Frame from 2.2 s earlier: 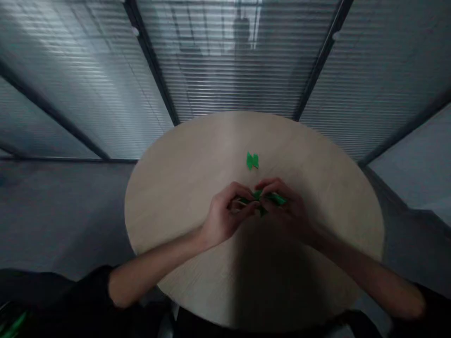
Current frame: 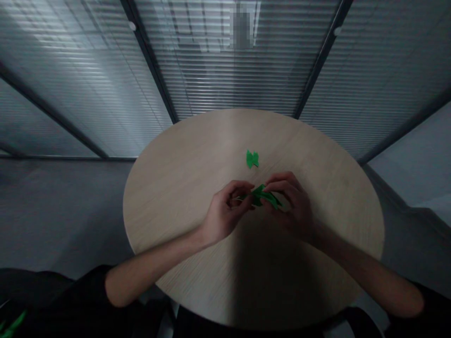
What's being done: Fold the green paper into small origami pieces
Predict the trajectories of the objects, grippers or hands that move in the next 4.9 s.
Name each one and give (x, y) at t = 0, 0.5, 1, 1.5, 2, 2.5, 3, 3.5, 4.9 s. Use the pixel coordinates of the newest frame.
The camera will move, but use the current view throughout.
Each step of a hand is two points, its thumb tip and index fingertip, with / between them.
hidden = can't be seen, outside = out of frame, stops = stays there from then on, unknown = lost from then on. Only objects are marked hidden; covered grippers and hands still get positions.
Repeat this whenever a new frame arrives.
partly folded green origami paper: (261, 196) (261, 197) (260, 201) (261, 202) (261, 203) (260, 202) (260, 203) (261, 206) (264, 192)
left hand: (255, 199)/(253, 191) (257, 200)/(257, 203) (258, 205)/(255, 208) (259, 206)/(254, 211) (261, 204)/(256, 209) (260, 204)/(254, 208) (263, 207)/(257, 219) (264, 209)/(259, 220) (253, 196)/(253, 203)
right hand: (262, 201)/(264, 194) (263, 203)/(261, 196) (264, 201)/(263, 202) (263, 200)/(266, 203) (262, 201)/(263, 199) (265, 202)/(266, 203) (267, 201)/(269, 205) (266, 203)/(268, 205) (273, 195)/(274, 196)

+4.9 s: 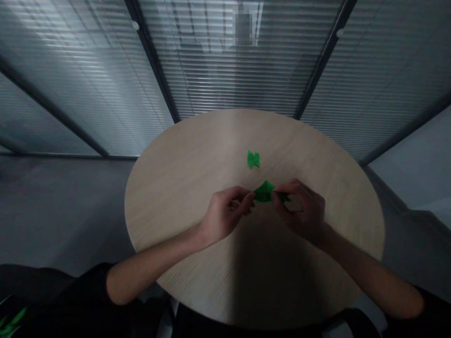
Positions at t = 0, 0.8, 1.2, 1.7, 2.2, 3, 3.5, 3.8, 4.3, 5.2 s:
partly folded green origami paper: (265, 192) (268, 190) (267, 191) (250, 200) (246, 200) (243, 201) (242, 200) (241, 199) stops
left hand: (254, 196)/(254, 203) (251, 194)/(255, 205) (238, 183)/(251, 187) (257, 206)/(257, 194) (253, 203)/(254, 198) (255, 203)/(256, 198) (253, 202)/(252, 198) (254, 201)/(250, 197) stops
right hand: (274, 195)/(275, 196) (278, 192)/(279, 193) (277, 191)/(279, 193) (264, 202)/(265, 199) (264, 200)/(264, 198) (265, 199)/(262, 202) (261, 201)/(263, 201) (260, 200)/(263, 199) (259, 199)/(258, 200) (260, 198)/(258, 200)

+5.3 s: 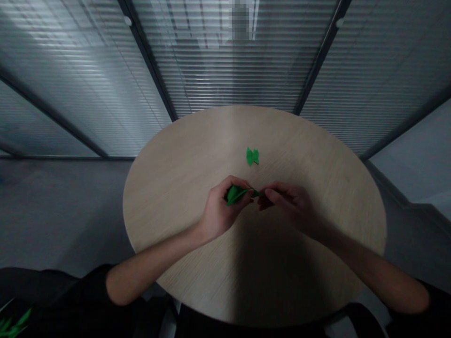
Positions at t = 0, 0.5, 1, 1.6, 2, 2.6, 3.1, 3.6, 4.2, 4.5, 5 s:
left hand: (253, 194)/(248, 192) (253, 196)/(248, 193) (254, 199)/(251, 194) (254, 199)/(250, 194) (252, 203)/(251, 196) (255, 200)/(253, 196) (255, 198)/(251, 196) (254, 197)/(249, 196) (255, 197)/(249, 196) (254, 197)/(250, 196) (255, 203)/(250, 193)
right hand: (264, 190)/(259, 197) (261, 198)/(260, 197) (258, 198)/(257, 196) (261, 195)/(260, 198) (260, 196)/(260, 198) (260, 195)/(261, 198) (261, 195)/(261, 198) (260, 197)/(261, 202) (259, 200)/(259, 202) stops

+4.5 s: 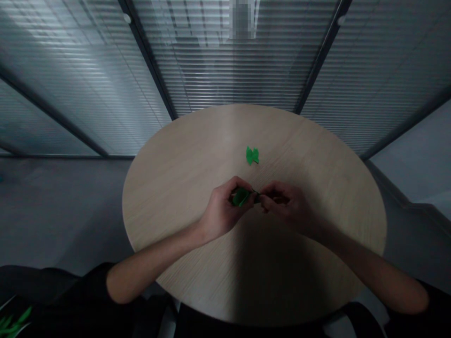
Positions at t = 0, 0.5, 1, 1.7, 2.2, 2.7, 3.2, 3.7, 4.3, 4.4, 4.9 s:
partly folded green origami paper: (243, 196) (245, 197) (245, 198) (252, 197) (253, 191) (254, 196) (254, 197) (256, 197) stops
left hand: (254, 197)/(249, 195) (255, 203)/(250, 193) (252, 204)/(252, 193) (255, 209)/(256, 185) (247, 187)/(245, 187) (251, 197)/(246, 196) (248, 198)/(247, 192) (245, 201)/(251, 197) (250, 199)/(251, 195) (250, 198)/(249, 194) (252, 197)/(242, 192)
right hand: (258, 199)/(258, 202) (258, 200)/(258, 203) (257, 198)/(258, 203) (260, 198)/(258, 200) (266, 189)/(260, 184) (260, 199)/(261, 194) (259, 202)/(259, 197) (262, 199)/(261, 197) stops

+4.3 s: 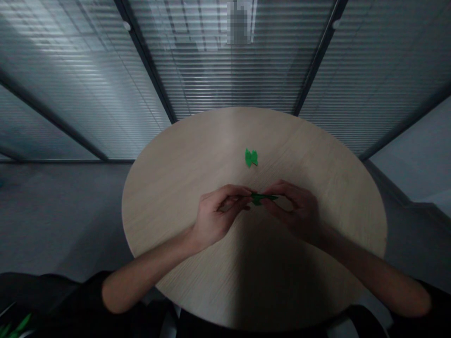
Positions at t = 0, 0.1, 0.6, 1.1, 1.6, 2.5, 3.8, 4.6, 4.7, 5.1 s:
left hand: (249, 202)/(250, 198) (249, 201)/(249, 198) (251, 200)/(241, 196) (250, 201)/(241, 197) (249, 200)/(243, 198) (248, 196)/(242, 196) (253, 197)/(252, 197) (256, 200)/(252, 193) stops
right hand: (263, 200)/(263, 199) (262, 200)/(262, 200) (262, 201)/(263, 200) (259, 203)/(259, 201) (257, 202)/(260, 204) (257, 201)/(257, 204) (262, 193)/(258, 183) (261, 203)/(260, 193) stops

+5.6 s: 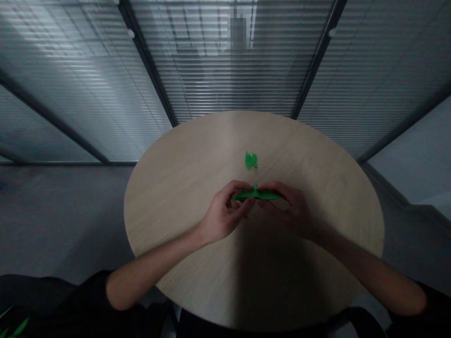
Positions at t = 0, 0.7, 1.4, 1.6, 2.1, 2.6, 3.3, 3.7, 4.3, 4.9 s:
left hand: (255, 200)/(251, 193) (259, 206)/(256, 196) (252, 198)/(252, 195) (251, 196)/(252, 196) (251, 197)/(251, 198) (249, 203)/(251, 198) (255, 209)/(258, 198) (255, 202)/(254, 194) (250, 206)/(253, 200) (253, 205)/(253, 201)
right hand: (259, 203)/(258, 192) (263, 201)/(258, 189) (267, 201)/(264, 196) (267, 201)/(264, 196) (267, 198)/(265, 193) (268, 199)/(265, 193) (264, 202)/(258, 190) (263, 200)/(258, 197) (263, 203)/(259, 201) (262, 199)/(263, 200)

